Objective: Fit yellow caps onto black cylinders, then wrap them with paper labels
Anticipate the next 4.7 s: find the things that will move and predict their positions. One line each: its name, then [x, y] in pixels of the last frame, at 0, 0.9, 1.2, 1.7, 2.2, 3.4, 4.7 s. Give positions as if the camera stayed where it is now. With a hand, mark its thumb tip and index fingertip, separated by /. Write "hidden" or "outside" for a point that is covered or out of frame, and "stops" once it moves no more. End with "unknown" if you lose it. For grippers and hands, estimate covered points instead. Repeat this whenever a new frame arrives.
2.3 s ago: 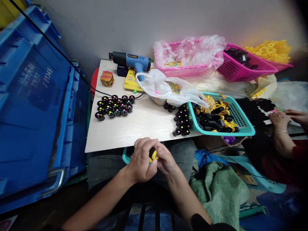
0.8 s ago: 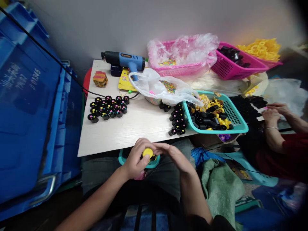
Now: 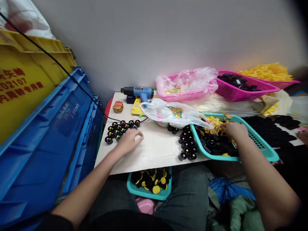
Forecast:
black plastic cylinder: hidden [150, 160] [154, 175] [153, 177] [151, 179] [157, 181] hidden
yellow plastic cap: hidden hidden [225, 122] [160, 173] [155, 177] [159, 179] hidden
left hand: [143, 140]/[143, 141] [151, 165]/[154, 153] [154, 180]/[159, 169] [155, 184]/[160, 170] [155, 182]/[160, 168] [157, 182]/[160, 164] [138, 132]/[137, 128]

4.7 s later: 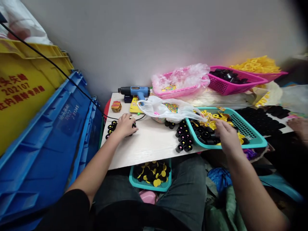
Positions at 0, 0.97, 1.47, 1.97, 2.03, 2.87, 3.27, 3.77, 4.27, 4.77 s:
black plastic cylinder: [133, 125] [151, 164] [148, 164] [150, 169] [150, 168] [155, 167] [155, 176] hidden hidden hidden
yellow plastic cap: hidden [155, 159] [152, 162] [151, 169] [152, 169] [158, 166] [156, 173] hidden hidden hidden
yellow plastic cap: hidden hidden hidden hidden hidden hidden hidden hidden [217, 122] [161, 151]
left hand: [137, 128]/[135, 124] [152, 170]/[153, 160] [152, 167]/[155, 156] [154, 173]/[157, 160] [154, 173]/[157, 160] [158, 172]/[157, 154] [157, 175]/[164, 169] [151, 175]/[153, 169] [129, 136]/[127, 131] [133, 137]/[134, 138]

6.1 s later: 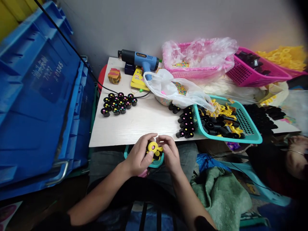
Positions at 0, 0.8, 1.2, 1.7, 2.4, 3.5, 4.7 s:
black plastic cylinder: [150, 148] [161, 155] [155, 150] [153, 152] hidden hidden hidden
yellow plastic cap: [153, 148] [164, 157] [160, 153] [155, 150] hidden hidden hidden
black plastic cylinder: [105, 112] [105, 112] [105, 112] [105, 112] [105, 112] [142, 145] [149, 158]
yellow plastic cap: hidden hidden hidden hidden hidden [154, 143] [152, 158]
left hand: [152, 152]/[156, 135] [164, 162]/[174, 145] [158, 157]/[158, 136] [155, 154]/[161, 142] [131, 158]/[134, 157] [142, 149]/[144, 137] [154, 163]/[159, 149]
right hand: [164, 146]/[157, 138] [168, 153]/[151, 146] [175, 151]/[151, 150] [172, 148]/[156, 149] [221, 110]/[223, 113] [156, 143]/[155, 143] [157, 153]/[143, 149]

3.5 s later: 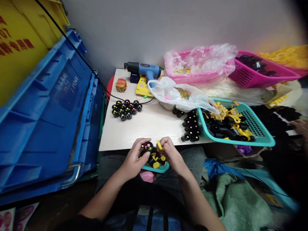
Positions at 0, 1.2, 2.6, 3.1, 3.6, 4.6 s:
black plastic cylinder: [148, 148] [156, 159] hidden hidden hidden hidden
yellow plastic cap: [160, 146] [158, 160] [147, 152] hidden hidden hidden
black plastic cylinder: [123, 117] [123, 117] [123, 117] [123, 117] [114, 117] [150, 152]
left hand: [148, 152]/[150, 141] [160, 165]/[165, 151] [148, 156]/[150, 153] [133, 163]/[136, 165] [126, 120]/[120, 116] [151, 154]/[154, 145]
right hand: [162, 146]/[160, 146] [162, 155]/[149, 152] [229, 114]/[232, 116] [224, 116]/[228, 118] [227, 114]/[239, 116] [157, 146]/[161, 141]

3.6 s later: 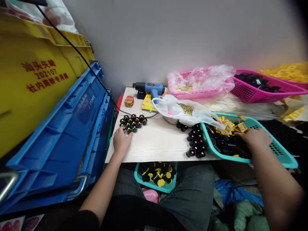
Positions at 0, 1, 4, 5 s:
black plastic cylinder: [122, 130] [153, 166] hidden hidden
black plastic cylinder: [123, 126] [123, 126] [123, 126] [148, 163]
yellow plastic cap: hidden hidden [261, 128] [151, 160]
left hand: [132, 133]/[127, 129] [154, 168]/[157, 160] [153, 163]/[152, 167] [150, 167]/[153, 156]
right hand: [234, 129]/[247, 132] [160, 160]/[165, 155] [264, 126]/[245, 130] [155, 160]/[155, 154]

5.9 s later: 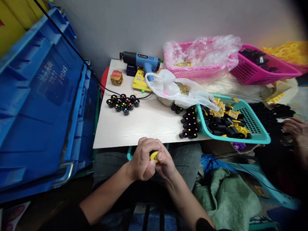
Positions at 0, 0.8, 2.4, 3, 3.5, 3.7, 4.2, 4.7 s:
black plastic cylinder: [126, 111] [126, 111] [126, 111] [124, 111] [147, 147] [148, 148] [149, 149] [153, 154]
yellow plastic cap: hidden hidden hidden [177, 142] [152, 144] [153, 146] [152, 150] [156, 155]
left hand: [155, 161]/[160, 151] [157, 161]/[153, 141] [145, 159]/[147, 159] [129, 114]/[124, 110] [148, 152]/[151, 141] [149, 152]/[152, 141] [152, 155]/[153, 139] [156, 160]/[162, 149]
right hand: [156, 153]/[152, 150] [172, 152]/[151, 148] [238, 112]/[246, 118] [182, 141]/[183, 142] [156, 143]/[159, 143] [158, 144]/[160, 143] [157, 146]/[154, 143] unknown

